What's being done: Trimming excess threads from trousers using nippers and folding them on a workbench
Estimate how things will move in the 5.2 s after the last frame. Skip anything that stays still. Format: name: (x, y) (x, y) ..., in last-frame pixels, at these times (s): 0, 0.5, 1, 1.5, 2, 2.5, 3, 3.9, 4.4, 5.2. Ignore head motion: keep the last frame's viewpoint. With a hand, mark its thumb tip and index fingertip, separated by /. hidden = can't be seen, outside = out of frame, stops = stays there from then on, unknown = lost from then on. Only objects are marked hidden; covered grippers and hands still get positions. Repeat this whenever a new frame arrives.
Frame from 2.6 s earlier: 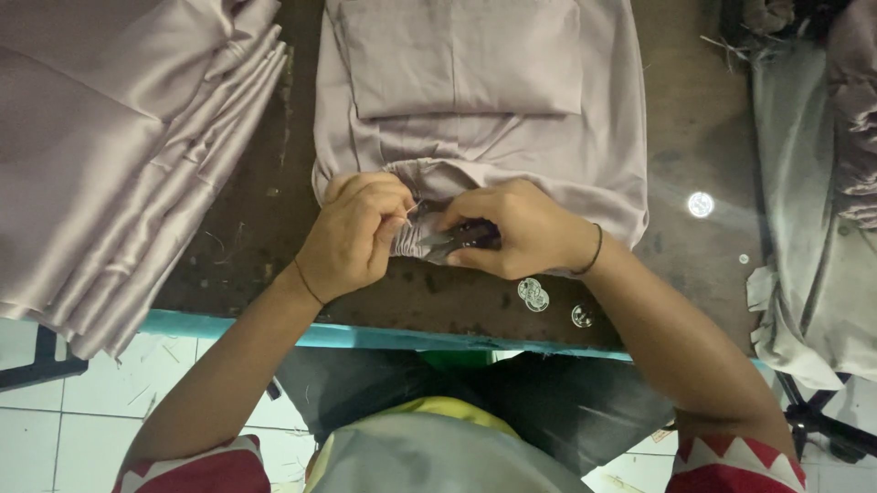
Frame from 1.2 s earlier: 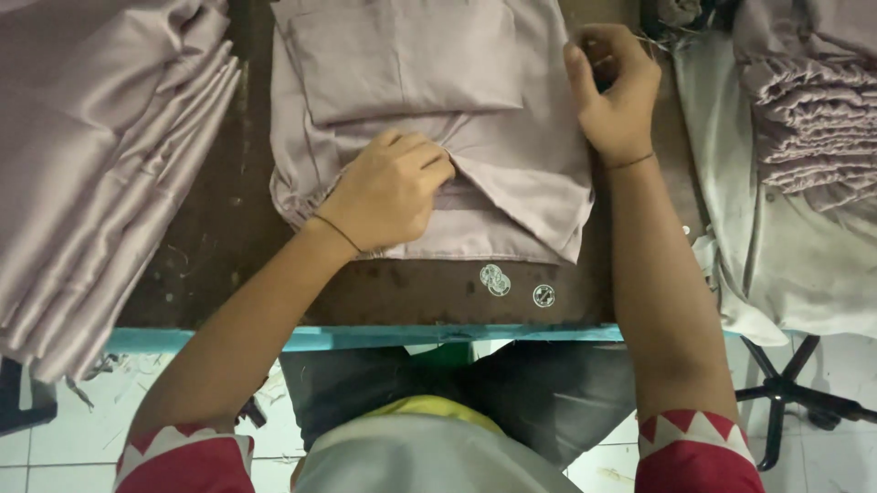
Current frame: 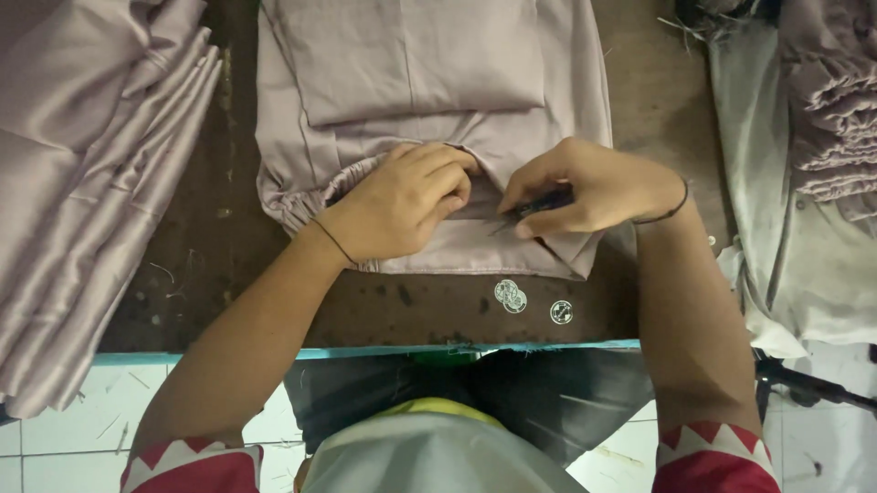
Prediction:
mauve satin trousers: (432, 130) (433, 135) (435, 138) (440, 149) (455, 146) (455, 161) (441, 164) (437, 154) (437, 165) (435, 157)
black thread nippers: (541, 203) (532, 213) (529, 213) (530, 212) (484, 219) (479, 226) (445, 228) (441, 224) (431, 226) (443, 219)
left hand: (468, 203)/(458, 198) (460, 221)/(462, 215) (459, 204)/(456, 204) (451, 183)/(456, 187) (432, 171)/(435, 174) (426, 156)/(425, 161) (409, 143)/(405, 154) (410, 142)/(407, 147) (388, 119)/(371, 174) (395, 119)/(411, 122)
right hand: (517, 230)/(498, 213) (519, 240)/(514, 226) (512, 238)/(511, 227) (516, 237)/(513, 226) (466, 243)/(465, 219) (466, 254)/(451, 227) (429, 252)/(427, 219) (418, 249)/(421, 221) (413, 250)/(411, 223) (419, 246)/(416, 222)

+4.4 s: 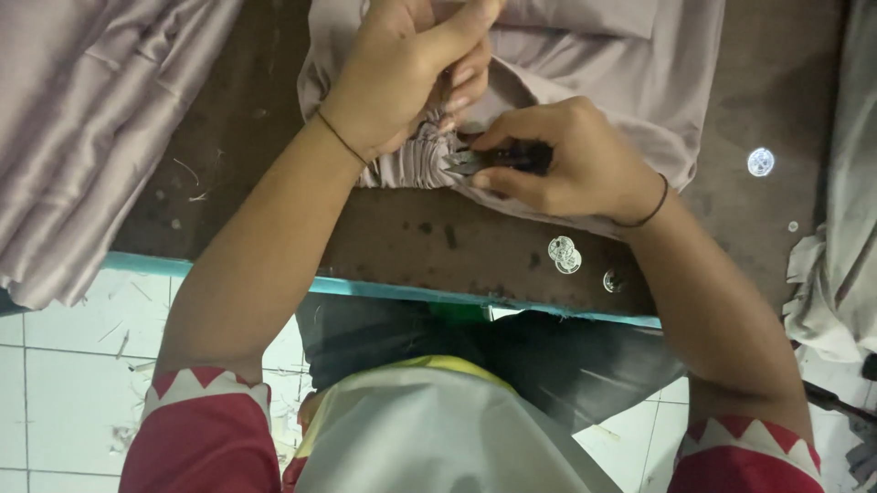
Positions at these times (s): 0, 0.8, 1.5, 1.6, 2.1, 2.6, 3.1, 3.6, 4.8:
mauve satin trousers: (528, 82) (527, 71) (516, 62) (516, 62) (519, 68) (520, 55) (502, 48) (509, 59) (515, 56)
black thread nippers: (500, 159) (517, 151) (707, 63) (744, 27) (679, 183) (703, 185) (711, 180) (716, 188) (719, 253)
left hand: (497, 3)/(456, 77) (509, 1)/(521, 12) (117, 327)/(107, 324) (135, 357)/(134, 364) (565, 194)/(561, 183) (566, 185)/(576, 164) (569, 153)/(572, 145) (271, 303)/(275, 316) (340, 198)/(356, 156)
right hand: (475, 184)/(475, 153) (485, 178)/(484, 152) (725, 51)/(696, 22) outside (645, 204)/(655, 169) (667, 180)/(665, 180) (670, 168)/(672, 177) (674, 169)/(684, 187) (688, 256)/(677, 217)

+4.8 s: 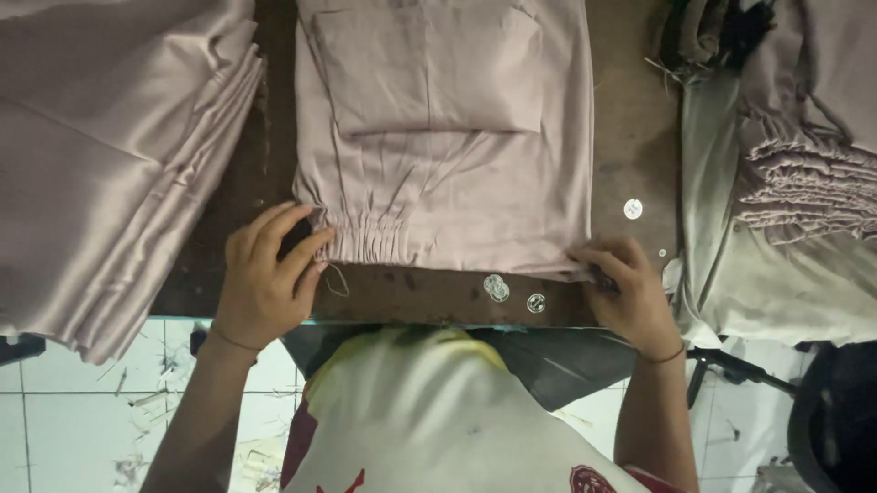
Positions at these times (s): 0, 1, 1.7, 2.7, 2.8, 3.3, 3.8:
mauve satin trousers: (445, 137) (451, 81) (450, 91) (450, 90) (456, 88) (457, 88) (449, 96)
black thread nippers: (600, 274) (666, 122) (463, 147) (434, 165) (442, 161) (650, 130) (645, 119)
left hand: (321, 259)/(331, 230) (315, 289)/(321, 273) (401, 143)/(401, 144) (380, 144)/(387, 144) (348, 147)/(363, 141) (185, 341)/(212, 312) outside/(599, 490)
right hand: (582, 276)/(569, 250) (636, 122)/(629, 133) (444, 139)/(432, 105) (418, 166)/(422, 147) (424, 169)/(432, 143) (622, 97)/(622, 93) (609, 106)/(609, 109)

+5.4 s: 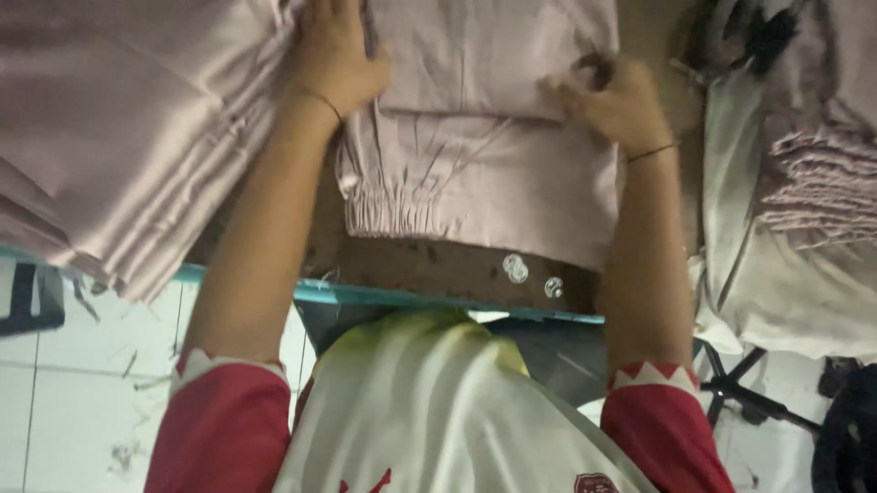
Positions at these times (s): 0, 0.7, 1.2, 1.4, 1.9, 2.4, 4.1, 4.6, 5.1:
mauve satin trousers: (482, 126) (483, 83) (483, 113) (482, 129) (480, 129) (482, 125) (503, 33) (485, 126) (483, 137)
black thread nippers: (595, 74) (594, 34) (651, 207) (590, 189) (614, 214) (600, 194) outside (570, 239) (571, 266)
right hand: (559, 79)/(575, 73) (566, 38)/(571, 29) (614, 215)/(606, 196) (559, 198)/(547, 161) (577, 215)/(587, 201) (572, 198)/(595, 223) outside (571, 248)/(548, 217) (558, 267)/(554, 218)

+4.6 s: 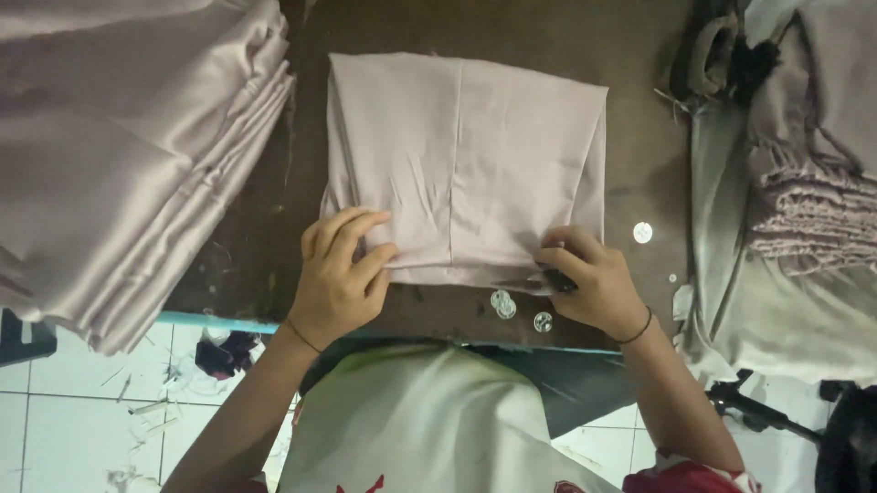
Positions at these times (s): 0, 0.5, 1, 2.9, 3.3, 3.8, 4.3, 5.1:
mauve satin trousers: (466, 167) (464, 176) (457, 151) (547, 192) (511, 206) (459, 189) (460, 195) outside
black thread nippers: (556, 277) (558, 305) (578, 188) hidden (641, 250) (645, 213) (636, 169) outside
left hand: (385, 256)/(395, 253) (373, 283)/(392, 251) (384, 178)/(382, 172) (432, 70)/(446, 55) (417, 197)/(393, 201) (384, 144)/(343, 107) (358, 198)/(334, 190) outside
right hand: (558, 284)/(533, 256) (546, 304)/(539, 257) (553, 217)/(557, 220) (571, 340)/(557, 306) (601, 256)/(629, 239) (597, 220)/(616, 209) (596, 186)/(616, 189) outside

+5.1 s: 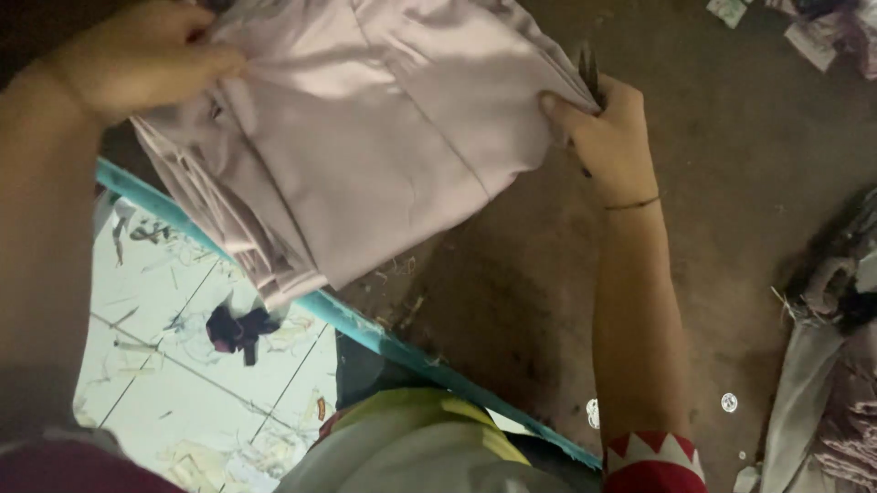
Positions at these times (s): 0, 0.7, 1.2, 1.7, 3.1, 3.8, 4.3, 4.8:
mauve satin trousers: (384, 123) (390, 134) (586, 227) stops
black thread nippers: (591, 79) (695, 182) (740, 328) (711, 316) outside outside outside outside
mauve satin trousers: outside outside outside outside outside outside (805, 287) (752, 163)
left hand: (218, 69)/(213, 64) (314, 21)/outside unknown
right hand: (548, 103)/(574, 115) (667, 166)/(685, 203) (727, 313)/(720, 316) (704, 321)/(702, 311) outside outside outside outside

